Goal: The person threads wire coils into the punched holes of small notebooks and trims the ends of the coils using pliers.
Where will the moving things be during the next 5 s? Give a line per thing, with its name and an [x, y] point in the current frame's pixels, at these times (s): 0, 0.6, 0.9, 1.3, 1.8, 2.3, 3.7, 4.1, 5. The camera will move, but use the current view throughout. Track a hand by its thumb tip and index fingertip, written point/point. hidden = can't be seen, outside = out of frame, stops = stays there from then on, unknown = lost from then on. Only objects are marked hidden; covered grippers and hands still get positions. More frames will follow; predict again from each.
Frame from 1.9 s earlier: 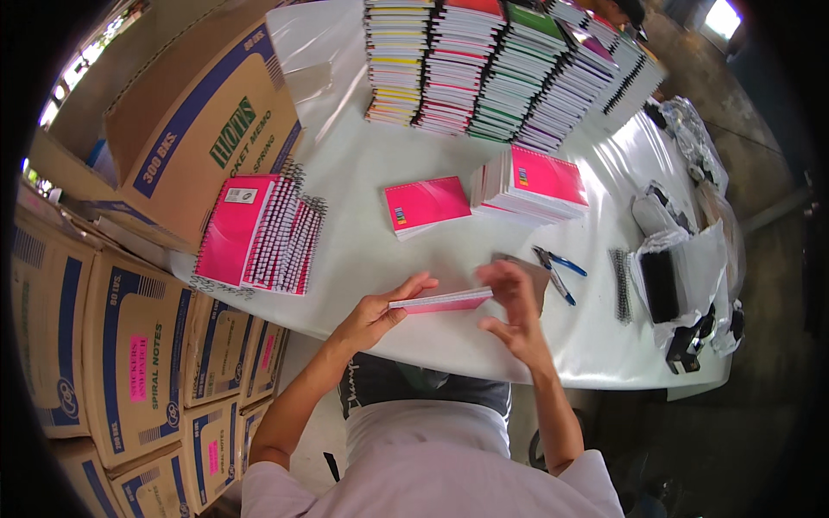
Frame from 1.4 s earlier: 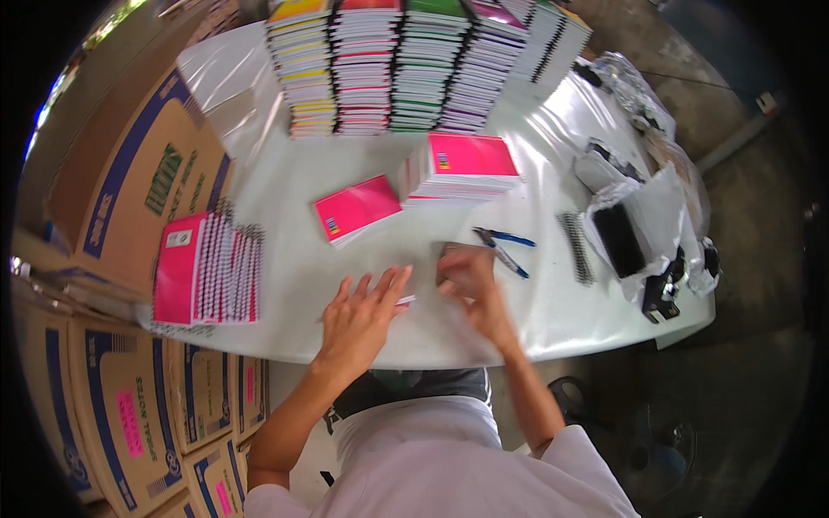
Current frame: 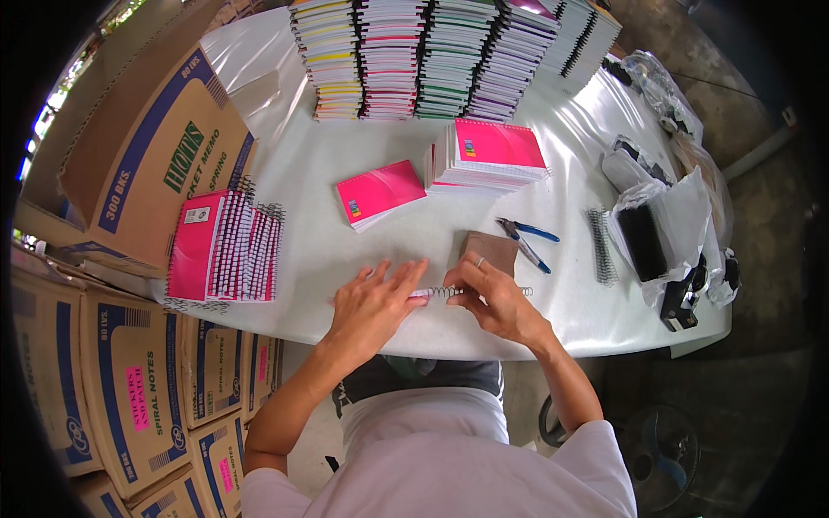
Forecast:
pink pocket notebook: [395, 297] [377, 312] [378, 310] [396, 299] [390, 297] [371, 295] [397, 288] [375, 258] [214, 212]
brown leather pad: [490, 254] [479, 255] [469, 240] [438, 287] [435, 284] [401, 275] [418, 247] stops
blue-handled pliers: [525, 240] [525, 240] [525, 240] [525, 240] [525, 240] [525, 240] [520, 234] [403, 305] [489, 242]
wire coil: [473, 291] [461, 314] [465, 323] [471, 307] [453, 298] [416, 302] [396, 279] [386, 262] [242, 201]
left hand: [424, 305]/[426, 259] [436, 329]/[451, 285] [428, 331]/[446, 279] [411, 313]/[408, 242] [398, 307]/[397, 240] [389, 302]/[356, 225] [375, 296]/[373, 257] [376, 295]/[370, 246] [247, 274]/[233, 216]
right hand: [453, 301]/[447, 288] [497, 289]/[477, 261] [473, 267]/[475, 245] [473, 290]/[439, 281] [463, 292]/[430, 282] [442, 285]/[415, 276] [528, 249]/[531, 221] [416, 330]/[403, 296] [505, 256]/[499, 239]

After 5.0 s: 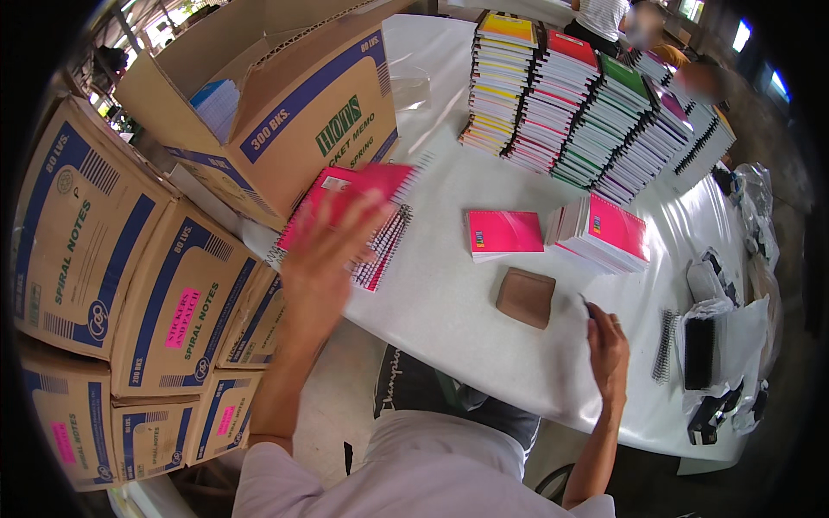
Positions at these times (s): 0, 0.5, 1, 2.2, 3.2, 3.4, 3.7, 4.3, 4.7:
pink pocket notebook: [363, 192] [325, 212] stops
pink pocket notebook: [505, 232] [505, 232] [501, 225] [502, 225] [504, 259] [512, 313] [510, 333] [524, 340] [524, 336]
blue-handled pliers: [591, 311] [615, 331] stops
wire coil: [395, 194] [350, 220] stops
wire coil: hidden hidden hidden hidden hidden hidden hidden [666, 320] [571, 344]
left hand: [369, 260]/[386, 204] [397, 286]/[403, 231] [414, 308]/[439, 289] [430, 313]/[455, 293] [467, 239]/[483, 239] [469, 312]/[492, 282] [494, 342]/[494, 275] [509, 345]/[531, 311] [511, 348]/[532, 313]
right hand: [587, 326]/[587, 309] [490, 260]/[470, 246] [487, 258]/[473, 247] [487, 254]/[469, 244] [492, 291]/[496, 248] [527, 330]/[559, 293] [508, 347]/[525, 325] [667, 328]/[673, 325] [568, 350]/[565, 332]

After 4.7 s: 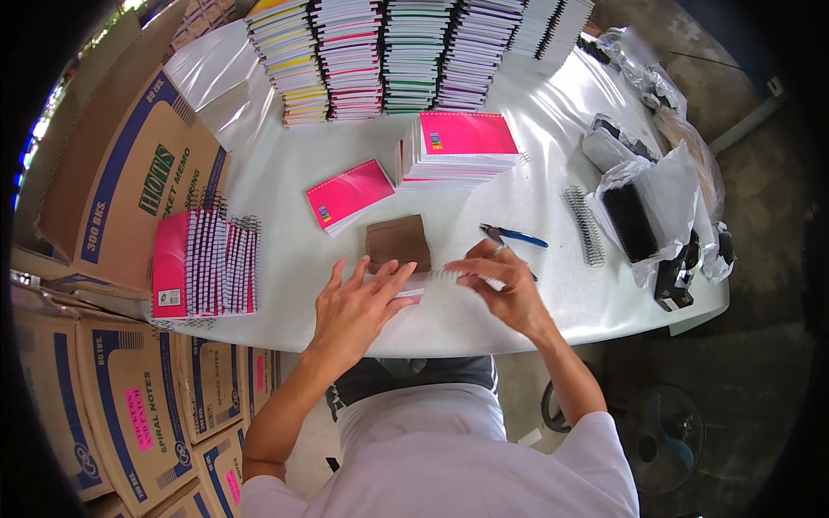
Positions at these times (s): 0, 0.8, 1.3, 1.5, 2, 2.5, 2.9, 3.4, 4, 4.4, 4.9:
pink pocket notebook: [395, 294] [388, 298] [386, 315] [373, 301] [378, 295] [367, 298] [361, 294] [366, 291] [367, 292] [374, 286] [357, 259]
brown leather pad: [398, 245] [398, 245] [390, 243] [433, 251] [409, 273] [395, 273] [379, 270] [372, 267] [357, 269] [424, 238] [424, 238]
blue-handled pliers: [510, 242] [510, 242] [510, 242] [510, 242] [510, 242] [510, 242] [510, 242] [510, 242] [510, 242] [510, 242] [396, 314]
wire coil: [469, 275] [451, 289] [444, 320] [436, 292] [437, 295] [425, 294] [407, 295] [396, 287] [384, 291] [374, 277] [372, 258]
left hand: [407, 305]/[410, 262] [420, 307]/[419, 264] [409, 325]/[411, 274] [399, 312]/[391, 247] [397, 304]/[387, 240] [393, 306]/[375, 235] [370, 303]/[352, 228] [371, 299]/[323, 227] [367, 299]/[326, 234] [354, 295]/[356, 262] [368, 293]/[352, 250]
right hand: [470, 282]/[455, 266] [449, 296]/[442, 289] [394, 266]/[398, 231] [440, 266]/[421, 249] [445, 275]/[415, 269] [436, 279]/[406, 273] [415, 276]/[388, 272] [404, 273]/[378, 270] [384, 278]/[366, 266] [484, 251]/[489, 214] [410, 330]/[403, 295]

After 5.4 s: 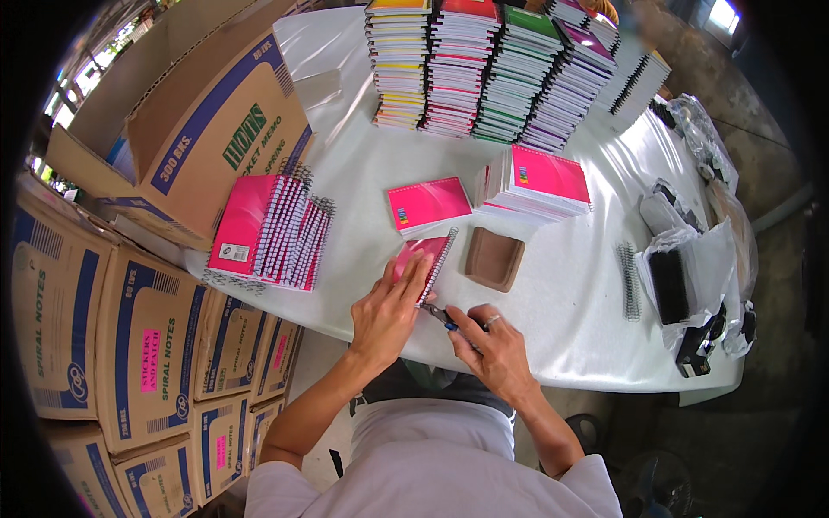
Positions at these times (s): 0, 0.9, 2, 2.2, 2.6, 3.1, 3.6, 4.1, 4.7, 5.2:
pink pocket notebook: [421, 263] [282, 237] [243, 217] stops
pink pocket notebook: [429, 203] [429, 203] [429, 203] [429, 203] [431, 201] [431, 199] [431, 202] [423, 210] [450, 308] [459, 310]
blue-handled pliers: [451, 321] [571, 279] stops
wire coil: [438, 267] [288, 262] [269, 220] stops
left hand: [417, 298]/[426, 255] [244, 270]/[231, 217] [328, 321]/[339, 299] [349, 324]/[364, 304] [366, 326]/[388, 309] [373, 327]/[394, 311] [377, 327]/[398, 314] [372, 221]/[403, 220] [428, 312]/[407, 251] [458, 324]/[469, 286]
right hand: [449, 339]/[449, 313] [398, 257]/[417, 180] [431, 218]/[409, 190] [423, 230]/[398, 215] [417, 238]/[408, 231] [418, 233]/[406, 230] [418, 232]/[407, 228] [419, 242]/[396, 202] [463, 314]/[477, 285] [615, 262]/[626, 259]

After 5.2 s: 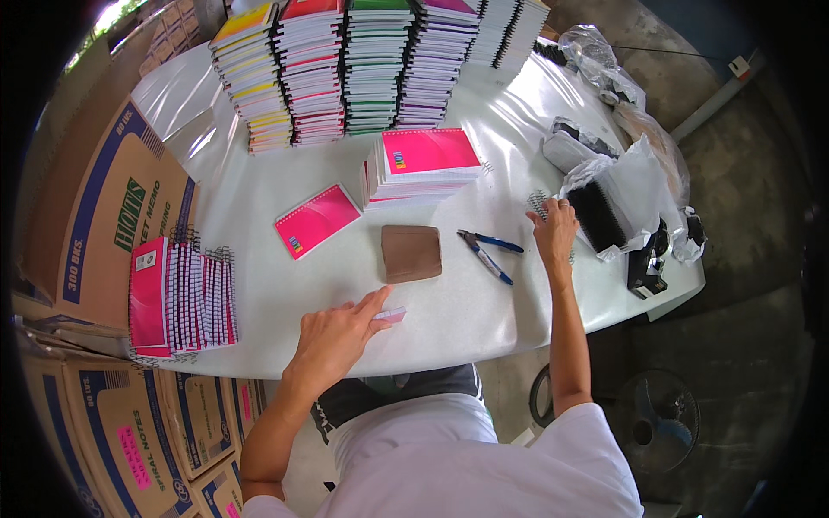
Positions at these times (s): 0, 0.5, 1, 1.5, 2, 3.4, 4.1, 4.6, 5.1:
pink pocket notebook: [378, 315] [374, 319] [373, 315] [372, 317] [370, 315] [347, 315] [348, 310] [353, 313] [342, 293]
brown leather pad: [412, 254] [412, 254] [412, 254] [412, 254] [412, 254] [376, 284] [357, 280] [333, 295] [412, 247]
wire coil: [539, 205] [531, 203] [435, 296] [427, 299] [427, 303] [412, 309] [375, 301] [366, 309] [339, 283]
left hand: [382, 330]/[380, 288] [379, 319]/[383, 278] [384, 324]/[385, 282] [382, 325]/[385, 281] [383, 323]/[383, 279] [365, 323]/[349, 261] [348, 319]/[305, 247] [343, 316]/[297, 249] [320, 308]/[314, 269]
right hand: [530, 212]/[540, 205] [539, 203]/[538, 199] [428, 305]/[416, 293] [427, 301]/[412, 297] [427, 310]/[416, 300] [399, 304]/[371, 286] [379, 297]/[348, 284] [359, 299]/[330, 285] [419, 274]/[412, 232]

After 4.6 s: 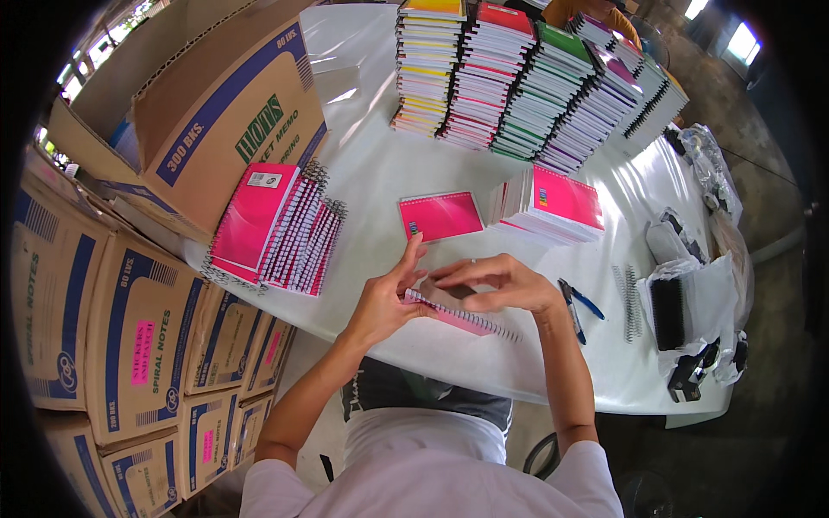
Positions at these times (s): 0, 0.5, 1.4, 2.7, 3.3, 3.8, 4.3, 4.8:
pink pocket notebook: [447, 315] [446, 293] [450, 271] [250, 215] stops
pink pocket notebook: [440, 216] [440, 216] [440, 216] [442, 222] [443, 305] [463, 309] stops
brown leather pad: [449, 293] [520, 277] stops
blue-handled pliers: [576, 304] [576, 304] [464, 332] [588, 309] stops
wire coil: [464, 316] [447, 283] [460, 274] [275, 221] stops
wire coil: hidden hidden hidden hidden hidden hidden [624, 267] [526, 310]
left hand: [434, 313]/[419, 235] [421, 298]/[428, 260] [411, 302]/[444, 257] [353, 326]/[365, 297] [416, 308]/[428, 269] [462, 316]/[479, 268] [471, 317]/[483, 279] [468, 311]/[484, 276]
right hand: [470, 306]/[445, 282] [515, 304]/[523, 264] [454, 352]/[455, 319] [448, 226]/[441, 199] [454, 316]/[464, 286] [464, 319]/[478, 295] [621, 275]/[623, 270] [507, 319]/[503, 300]

